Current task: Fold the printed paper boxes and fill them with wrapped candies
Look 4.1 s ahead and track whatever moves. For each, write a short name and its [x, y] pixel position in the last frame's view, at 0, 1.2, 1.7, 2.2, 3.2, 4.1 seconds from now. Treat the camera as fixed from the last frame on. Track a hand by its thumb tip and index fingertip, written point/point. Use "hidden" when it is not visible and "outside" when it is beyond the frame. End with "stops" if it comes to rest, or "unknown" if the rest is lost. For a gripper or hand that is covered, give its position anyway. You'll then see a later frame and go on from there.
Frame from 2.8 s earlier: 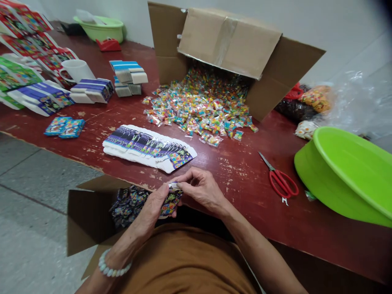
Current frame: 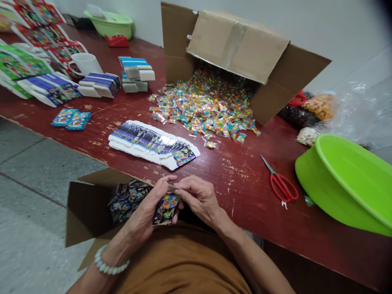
purple printed paper box: [183, 155] [183, 155] [181, 158] [181, 159] [180, 183] [178, 200]
right hand: [175, 193]/[176, 197] [171, 194]/[176, 199] [182, 169]/[185, 159] [195, 151]/[198, 152] [186, 181]/[186, 180] [184, 182]/[187, 184]

